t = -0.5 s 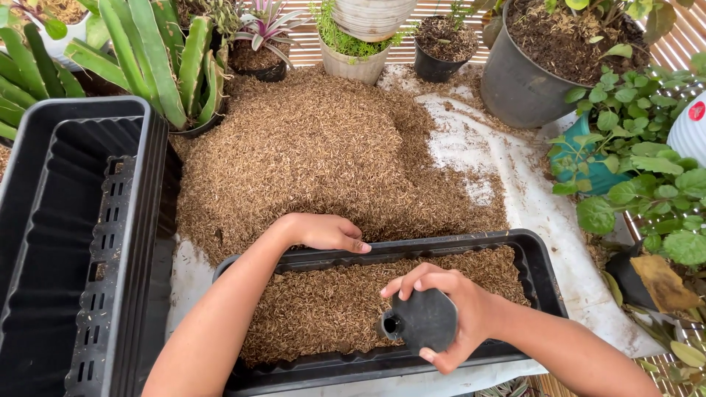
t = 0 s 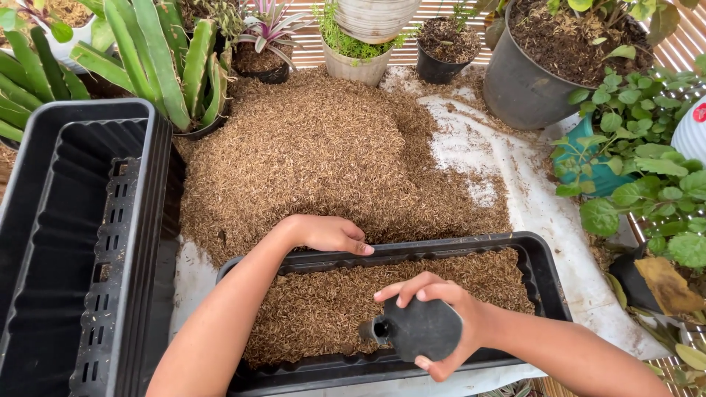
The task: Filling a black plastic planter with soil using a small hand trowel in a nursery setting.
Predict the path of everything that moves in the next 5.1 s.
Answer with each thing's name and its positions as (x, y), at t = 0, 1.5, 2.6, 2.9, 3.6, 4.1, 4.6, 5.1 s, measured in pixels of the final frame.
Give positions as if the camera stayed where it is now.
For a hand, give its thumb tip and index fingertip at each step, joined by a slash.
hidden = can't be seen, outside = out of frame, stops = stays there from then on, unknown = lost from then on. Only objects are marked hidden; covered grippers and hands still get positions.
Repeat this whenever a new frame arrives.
black hand trowel: (415, 329) (399, 323) (392, 314) (392, 300) (418, 308) (424, 296) (454, 175) (463, 119)
right hand: (422, 363)/(420, 301) (404, 357)/(406, 295) (395, 351)/(408, 298) (390, 334)/(407, 286) (420, 340)/(373, 293) (460, 306)/(454, 277) (489, 197)/(493, 173) (469, 136)/(483, 127)

